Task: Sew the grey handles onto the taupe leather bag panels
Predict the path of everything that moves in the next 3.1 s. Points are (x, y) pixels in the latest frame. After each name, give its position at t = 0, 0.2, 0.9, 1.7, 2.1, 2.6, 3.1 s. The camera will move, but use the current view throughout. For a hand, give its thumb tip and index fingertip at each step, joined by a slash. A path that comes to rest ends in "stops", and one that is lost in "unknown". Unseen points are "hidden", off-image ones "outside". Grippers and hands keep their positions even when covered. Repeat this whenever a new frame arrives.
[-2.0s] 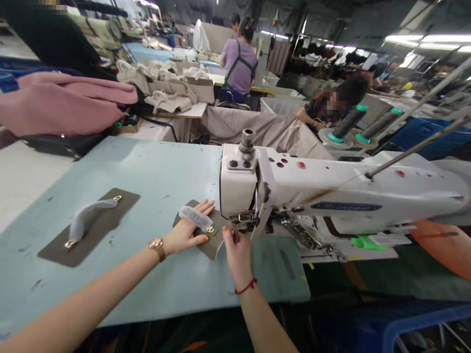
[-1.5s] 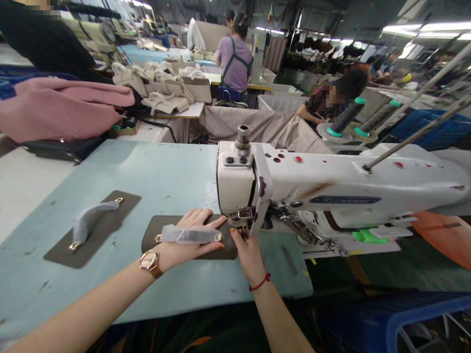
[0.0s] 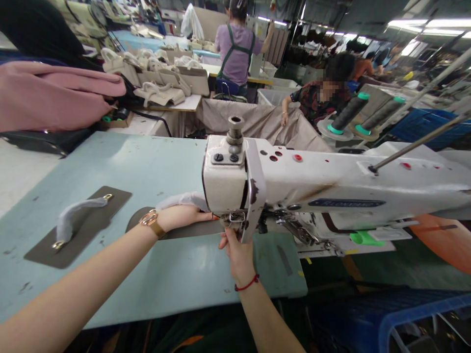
taupe leather panel with grey handle: (180, 222) (182, 221) (185, 229) (182, 230) (194, 262) (190, 268) (219, 288)
small metal thread snips: hidden hidden (248, 252) (245, 265) (249, 251) (226, 236) (239, 235)
right hand: (228, 226)/(222, 236) (228, 224)/(222, 234) (235, 247)/(229, 253) (235, 260)/(232, 270) (241, 246)/(236, 256) (218, 229)/(217, 244) (225, 235)/(228, 243)

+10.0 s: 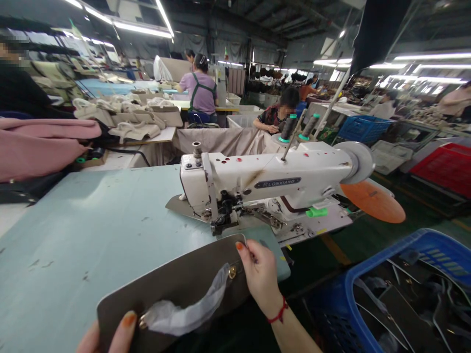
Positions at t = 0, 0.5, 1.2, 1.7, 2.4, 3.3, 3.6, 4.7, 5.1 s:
taupe leather panel with grey handle: (181, 208) (181, 208) hidden hidden hidden hidden hidden hidden (100, 273)
taupe leather panel with grey handle: (179, 297) (172, 306) (179, 222) (183, 213) (183, 211) (180, 210) (178, 215) (181, 248) (181, 248)
small metal thread snips: (247, 245) (232, 246) (216, 247) (215, 238) (213, 238) (212, 232) (213, 232) hidden (196, 231)
right hand: (239, 245)/(245, 264) (230, 261)/(245, 277) (205, 241)/(201, 264) (206, 232)/(201, 252) (205, 232)/(203, 252) (204, 226)/(203, 244) (204, 227)/(204, 244) (234, 244)/(235, 248) (197, 234)/(200, 229)

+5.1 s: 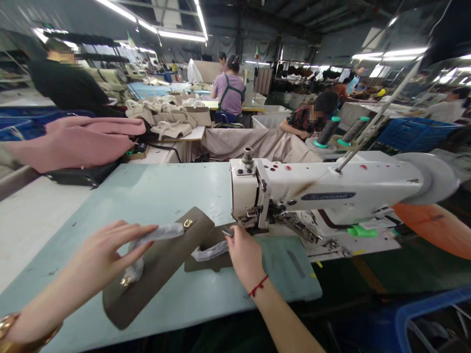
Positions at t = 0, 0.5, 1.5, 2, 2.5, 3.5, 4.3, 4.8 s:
taupe leather panel with grey handle: (156, 267) (242, 135) hidden hidden hidden hidden hidden hidden
taupe leather panel with grey handle: (212, 251) (217, 248) (216, 252) (207, 242) (201, 241) (208, 241) stops
small metal thread snips: (228, 233) (249, 254) (253, 244) (255, 241) (253, 240) (255, 251) (254, 247) (254, 246)
left hand: (150, 243)/(158, 229) (203, 175)/(197, 150) (224, 239)/(231, 228) (230, 244)/(236, 235) (229, 243)/(235, 235) (231, 243)/(232, 229) stops
right hand: (229, 237)/(231, 232) (243, 252)/(244, 251) (243, 239)/(240, 246) (247, 246)/(251, 247) (243, 237)/(246, 245) (246, 248)/(250, 260) (244, 246)/(251, 258) (243, 245)/(243, 256)

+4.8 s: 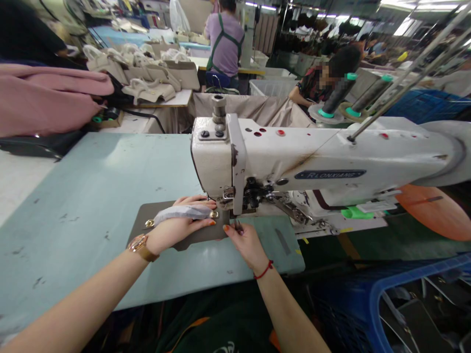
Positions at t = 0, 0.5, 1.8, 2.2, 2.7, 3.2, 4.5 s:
taupe leather panel with grey handle: (180, 224) (177, 223) (182, 219) (181, 217) (179, 215) (183, 213) (190, 218)
small metal thread snips: (238, 227) (237, 229) (237, 225) (236, 227) (236, 223) hidden (244, 245)
left hand: (213, 221)/(215, 209) (214, 222)/(217, 212) (213, 215)/(212, 205) (214, 216)/(214, 209) (214, 210)/(211, 208) (211, 201)/(204, 207) (221, 211)/(215, 226)
right hand: (225, 227)/(225, 237) (225, 227)/(227, 238) (225, 222)/(221, 234) (225, 222)/(226, 241) (225, 218)/(229, 236) (225, 210)/(223, 223) (234, 241)/(233, 253)

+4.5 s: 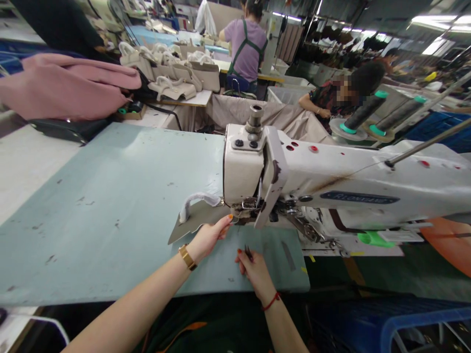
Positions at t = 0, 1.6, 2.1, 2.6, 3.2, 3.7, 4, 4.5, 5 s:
taupe leather panel with grey handle: (200, 220) (207, 244) (199, 243) (228, 274) (230, 274) (228, 283) (228, 273) (226, 256) (224, 245)
small metal thread snips: (249, 254) (254, 246) (235, 228) (248, 229) (248, 261) (248, 261) (248, 253) (248, 236) hidden
left hand: (231, 217)/(223, 231) (229, 235)/(233, 244) (238, 199)/(235, 194) (236, 212)/(239, 209) (228, 238)/(231, 234) (232, 242)/(233, 243) (231, 237)/(234, 234) (230, 223)/(234, 220) (231, 211)/(235, 208)
right hand: (240, 249)/(236, 260) (244, 238)/(238, 240) (225, 219)/(221, 229) (234, 225)/(239, 234) (237, 253)/(231, 254) (234, 254)/(232, 259) (234, 247)/(232, 252) (234, 232)/(231, 235) (234, 220)/(232, 217)

